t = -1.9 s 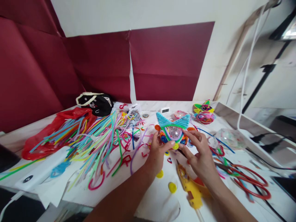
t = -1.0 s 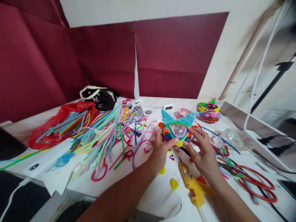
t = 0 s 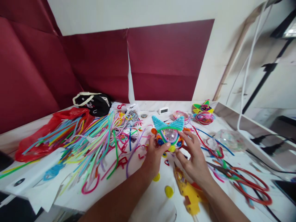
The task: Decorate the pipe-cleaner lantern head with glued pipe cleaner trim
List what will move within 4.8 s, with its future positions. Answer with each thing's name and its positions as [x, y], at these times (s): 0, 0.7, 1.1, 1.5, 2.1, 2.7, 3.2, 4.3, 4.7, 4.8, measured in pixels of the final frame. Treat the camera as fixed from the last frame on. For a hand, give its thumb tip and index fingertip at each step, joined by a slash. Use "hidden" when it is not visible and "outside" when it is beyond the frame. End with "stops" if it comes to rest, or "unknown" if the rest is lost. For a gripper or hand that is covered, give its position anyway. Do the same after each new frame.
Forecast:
pipe-cleaner lantern head with blue ears: [169, 134] [168, 134] [169, 135] [170, 135] [173, 137] [175, 140] [175, 140] [180, 140] [191, 137] [194, 136]
left hand: [170, 142]/[164, 134] [171, 142]/[165, 132] [170, 144]/[164, 135] [171, 144]/[163, 134] [174, 147]/[163, 135] [176, 152]/[164, 138] [176, 151]/[165, 137] [180, 150]/[168, 138] [167, 137]/[162, 128] [145, 117]/[144, 114]
right hand: [177, 149]/[177, 133] [177, 150]/[178, 132] [176, 151]/[177, 133] [176, 151]/[180, 132] [175, 152]/[186, 134] [176, 154]/[188, 135] [174, 154]/[190, 136] [175, 154]/[196, 136] [179, 150]/[210, 132] [179, 150]/[213, 131]

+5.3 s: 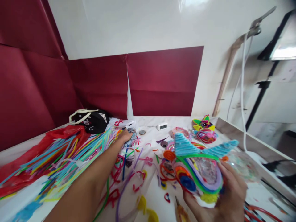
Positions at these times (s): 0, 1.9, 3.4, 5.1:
bundle of gray striped pipe cleaners: [131, 133] [138, 139] stops
left hand: [134, 132]/[131, 130] [132, 127]/[130, 125] [122, 127]/[122, 124] unknown
right hand: [184, 184]/[221, 163] [183, 186]/[221, 162] [183, 188]/[219, 164] [184, 186]/[215, 162]

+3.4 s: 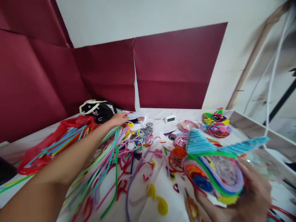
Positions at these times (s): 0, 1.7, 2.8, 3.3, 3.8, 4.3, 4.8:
pipe-cleaner lantern head with blue ears: [217, 168] [216, 169] [216, 162] [220, 161] [217, 160] stops
bundle of gray striped pipe cleaners: [145, 133] [145, 133] [138, 120] [145, 128] stops
bunch of long pastel pipe cleaners: [105, 155] [105, 155] [105, 155] [105, 155] [103, 148] stops
right hand: [194, 182]/[242, 162] [196, 180]/[236, 159] [194, 177]/[239, 157] [194, 179]/[244, 158] [194, 179]/[242, 159] [194, 178]/[238, 157] [195, 179]/[241, 159]

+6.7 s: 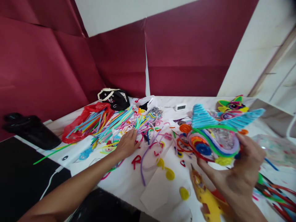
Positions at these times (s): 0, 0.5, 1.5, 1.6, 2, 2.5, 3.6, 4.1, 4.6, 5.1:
pipe-cleaner lantern head with blue ears: [218, 138] [218, 139] [195, 139] [193, 139] [191, 140] [190, 139] [190, 139] [189, 138] [197, 134] [196, 134]
left hand: [139, 142]/[136, 130] [144, 130]/[145, 125] [195, 149]/[193, 130] [193, 147]/[192, 131] [191, 146]/[190, 129] [189, 145]/[185, 128] [189, 146]/[185, 131] [191, 144]/[181, 131] [211, 146]/[191, 128] [209, 139]/[191, 128]
right hand: [198, 154]/[241, 133] [197, 154]/[241, 132] [189, 156]/[213, 137] [187, 156]/[211, 137] [188, 157]/[210, 138] [186, 156]/[207, 137] [186, 156]/[203, 138] [188, 154]/[203, 137] [196, 151]/[214, 135] [197, 151]/[214, 134]

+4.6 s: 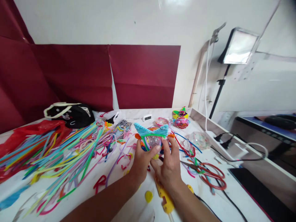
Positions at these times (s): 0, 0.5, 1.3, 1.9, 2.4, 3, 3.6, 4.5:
pipe-cleaner lantern head with blue ears: [153, 141] [153, 140] [153, 139] [146, 143] [143, 144] [140, 141] [141, 140] [143, 142]
yellow hot glue gun: [165, 197] [165, 197] [165, 197] [165, 197] [165, 197] [165, 197] [165, 191] [170, 167]
left hand: [162, 147]/[150, 136] [161, 143]/[151, 136] [159, 144]/[151, 136] [153, 148]/[145, 139] [150, 147]/[141, 141] [146, 144]/[138, 139] [147, 144]/[140, 140] [148, 146]/[141, 141]
right hand: [155, 155]/[162, 139] [156, 155]/[162, 138] [156, 155]/[161, 139] [151, 160]/[153, 143] [149, 163]/[149, 146] [172, 153]/[167, 147] [183, 195]/[168, 180] [170, 172]/[168, 169]

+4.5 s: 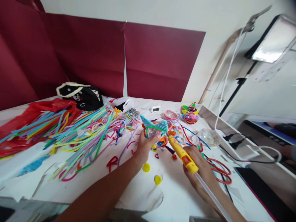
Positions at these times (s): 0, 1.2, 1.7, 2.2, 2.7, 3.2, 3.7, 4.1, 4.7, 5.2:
yellow hot glue gun: [184, 157] [183, 155] [182, 155] [180, 156] [180, 159] [179, 172] [174, 178] stops
right hand: [183, 161]/[181, 158] [184, 160]/[182, 162] [183, 162]/[181, 162] [181, 162]/[178, 158] [181, 165]/[178, 156] [189, 179]/[179, 167] [176, 158]/[176, 147] [165, 135]/[166, 136] [164, 135]/[166, 136] [165, 134]/[166, 133]

